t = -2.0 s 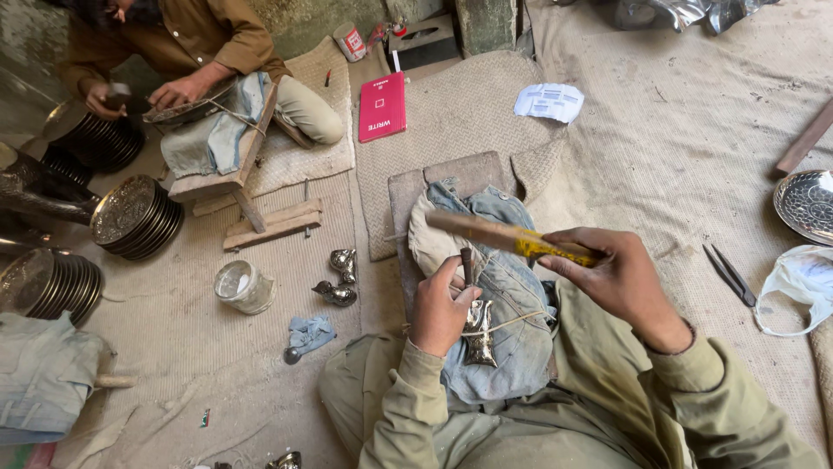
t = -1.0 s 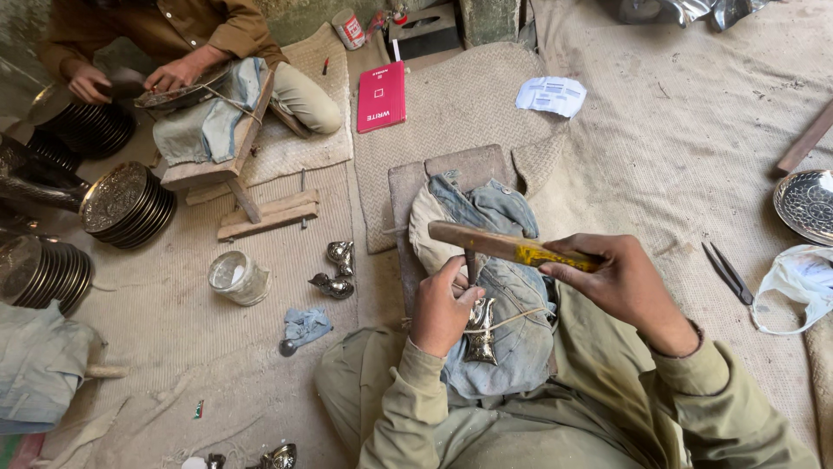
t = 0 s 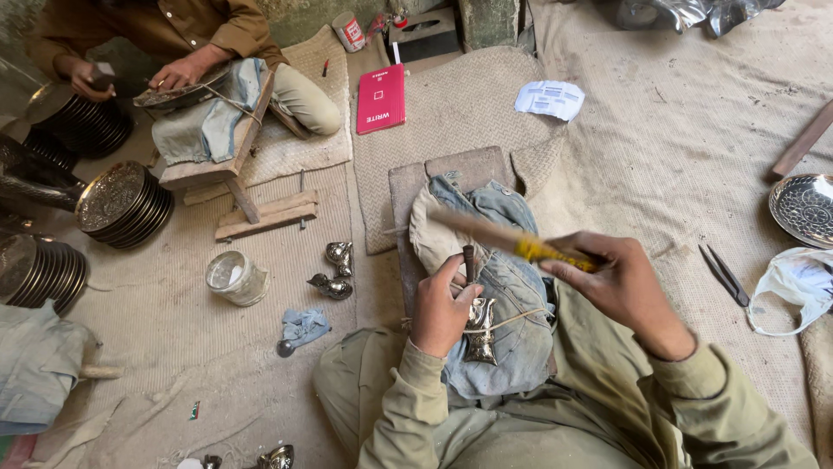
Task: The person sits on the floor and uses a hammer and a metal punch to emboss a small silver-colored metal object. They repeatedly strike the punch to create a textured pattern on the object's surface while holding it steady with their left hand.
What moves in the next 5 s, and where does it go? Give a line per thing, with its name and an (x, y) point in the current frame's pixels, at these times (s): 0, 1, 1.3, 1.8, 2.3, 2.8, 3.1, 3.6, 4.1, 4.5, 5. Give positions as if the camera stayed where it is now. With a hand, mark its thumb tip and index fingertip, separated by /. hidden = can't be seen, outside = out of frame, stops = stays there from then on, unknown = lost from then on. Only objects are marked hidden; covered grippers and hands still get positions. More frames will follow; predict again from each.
wooden mallet bar with yellow patch: (513, 241) (514, 247) (521, 243) (523, 239) (520, 249) (526, 257) (542, 255) (499, 276) (542, 276) (538, 238) (519, 246)
small dark metal punch: (470, 266) (471, 267) (472, 266) (473, 268) (472, 268) (473, 271) (439, 287) (457, 302) (453, 283) (472, 269) (473, 270)
left hand: (481, 286)/(473, 260) (481, 287)/(474, 257) (480, 287)/(470, 258) (482, 288)/(475, 260) (482, 287)/(478, 259) (482, 291)/(478, 256) (455, 294)/(446, 271) (463, 317)/(459, 287) (472, 294)/(459, 271) (487, 289)/(474, 259) (485, 288)/(472, 263)
right hand: (545, 270)/(547, 247) (548, 274)/(550, 250) (553, 271)/(556, 249) (558, 275)/(564, 250) (558, 283)/(562, 260) (561, 291)/(568, 264) (565, 307)/(582, 273) (501, 340)/(506, 312) (540, 326)/(543, 304) (549, 270)/(560, 250) (561, 250)/(548, 236)

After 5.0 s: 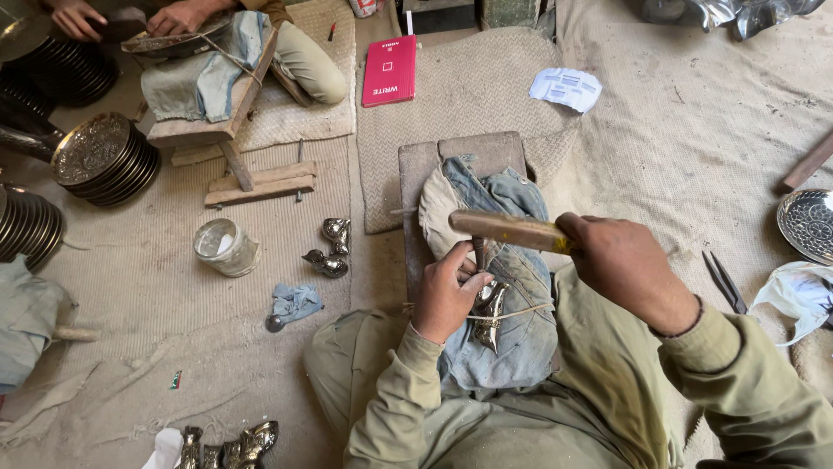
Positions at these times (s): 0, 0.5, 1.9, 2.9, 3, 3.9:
wooden mallet bar with yellow patch: (531, 234) (528, 218) (525, 231) (528, 208) (526, 233) (527, 223)

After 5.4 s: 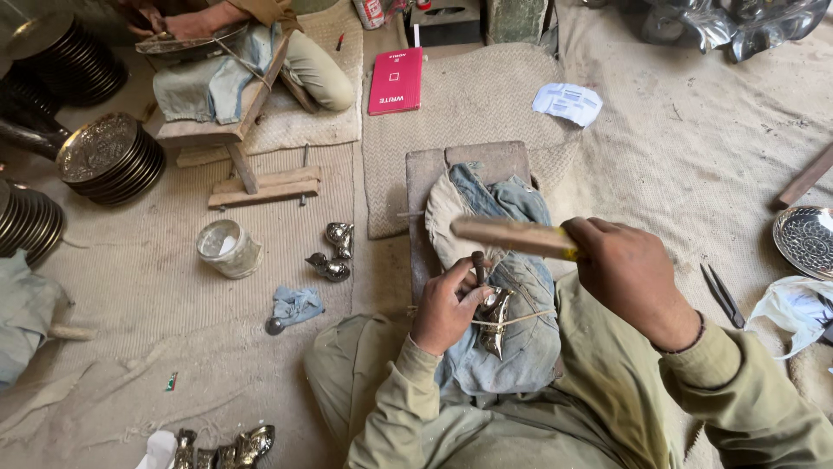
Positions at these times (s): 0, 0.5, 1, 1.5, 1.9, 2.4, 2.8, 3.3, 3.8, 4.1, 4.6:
wooden mallet bar with yellow patch: (534, 238) (529, 245) (526, 254) (534, 238) (523, 252) (524, 239) (524, 237) (520, 254) (519, 260) (519, 237) (515, 257)
small dark metal punch: (480, 268) (481, 271) (478, 278) (476, 276) (475, 277) stops
left hand: (492, 288)/(486, 261) (492, 290)/(486, 267) (493, 291)/(482, 275) (490, 293)/(481, 273) (489, 292)/(480, 275) (487, 292)/(480, 274) (488, 294)/(478, 279) (487, 294)/(481, 282) (486, 294)/(477, 287) (485, 297)/(478, 282) (485, 297)/(474, 292)
right hand: (583, 251)/(569, 233) (580, 260)/(566, 244) (576, 257)/(562, 240) (572, 259)/(564, 239) (574, 254)/(558, 235) (574, 259)/(558, 240) (572, 258)/(559, 238) (572, 261)/(558, 244) (574, 266)/(558, 246) (568, 256)/(554, 239) (568, 265)/(552, 247)

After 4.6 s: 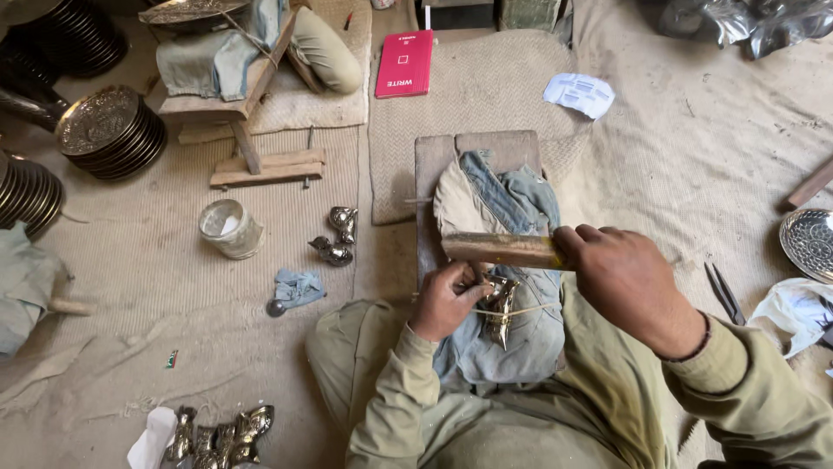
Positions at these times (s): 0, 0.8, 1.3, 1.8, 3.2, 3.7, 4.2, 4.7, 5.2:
wooden mallet bar with yellow patch: (525, 251) (524, 248) (532, 261) (533, 263) (529, 268) (479, 360) (533, 330) (486, 343) (471, 337)
small dark metal punch: (476, 272) (472, 282) (469, 283) (470, 286) (461, 282) (465, 264) (461, 262) (457, 262) (443, 267)
shiny silver embossed metal piece: (498, 311) (498, 311) (498, 311) (498, 311) (498, 311) (496, 308) (498, 278) (500, 284) (489, 285)
left hand: (492, 291)/(480, 286) (487, 294)/(478, 282) (489, 296)/(483, 286) (487, 293)/(479, 289) (474, 281)/(466, 260) (472, 280)/(469, 264) (471, 279)/(467, 261) (469, 282)/(466, 263) (455, 278)/(455, 261)
right hand: (578, 261)/(563, 243) (576, 261)/(561, 240) (573, 267)/(562, 246) (580, 266)/(562, 246) (574, 280)/(564, 261) (508, 366)/(513, 345) (528, 334)/(536, 322) (517, 338)/(504, 300) (496, 343)/(503, 319)

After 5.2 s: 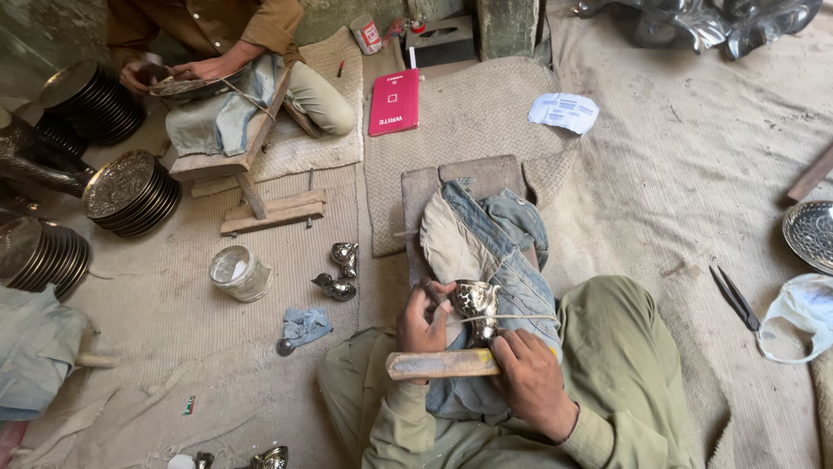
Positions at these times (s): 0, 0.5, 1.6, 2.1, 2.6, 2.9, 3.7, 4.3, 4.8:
wooden mallet bar with yellow patch: (466, 362) (518, 347) (519, 285) (519, 282) (520, 282) (522, 277) (524, 277) (521, 281) (521, 287)
small dark metal punch: (433, 294) (440, 300) (461, 295) (463, 294) (465, 291) (466, 288) (466, 289) (465, 291) (464, 301)
left hand: (446, 304)/(445, 287) (459, 305)/(454, 296) (474, 300)/(461, 291) (477, 300)/(462, 293) (478, 300)/(459, 295) (478, 300)/(465, 290) (478, 301)/(467, 290) (477, 301)/(463, 296) (477, 302)/(471, 289)
right hand: (492, 366)/(495, 341) (509, 362)/(516, 343) (566, 302)/(564, 281) (567, 304)/(561, 277) (569, 301)/(565, 281) (566, 301)/(562, 274) (571, 295)/(565, 273) stops

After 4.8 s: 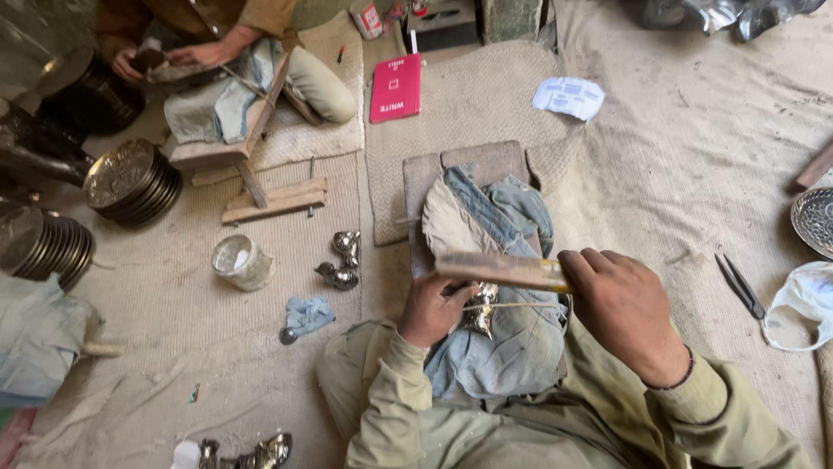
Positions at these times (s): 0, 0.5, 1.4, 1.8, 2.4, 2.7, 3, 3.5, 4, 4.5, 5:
wooden mallet bar with yellow patch: (523, 272) (526, 273) (535, 251) (515, 271) (519, 277) (523, 294) (569, 312) (540, 405) (572, 361) (579, 286) (548, 223)
small dark metal punch: (465, 287) (465, 287) (456, 274) (458, 289) (457, 288) (442, 279) (440, 282) (434, 277) (436, 270) (486, 268) (489, 260)
left hand: (478, 288)/(472, 275) (476, 290)/(470, 272) (470, 290)/(464, 276) (472, 288)/(464, 281) (473, 289)/(466, 277) (459, 285)/(450, 266) (456, 285)/(448, 278) (452, 280)/(442, 268) (458, 281)/(444, 262) (495, 291)/(487, 261) (496, 286)/(488, 253)
right hand: (575, 284)/(566, 263) (583, 280)/(570, 260) (569, 275)/(570, 259) (569, 281)/(562, 262) (567, 291)/(566, 273) (569, 320)/(564, 290) (543, 362)/(549, 345) (506, 453)/(512, 435) (540, 413)/(549, 379) (572, 323)/(585, 313) (570, 253)/(576, 236)

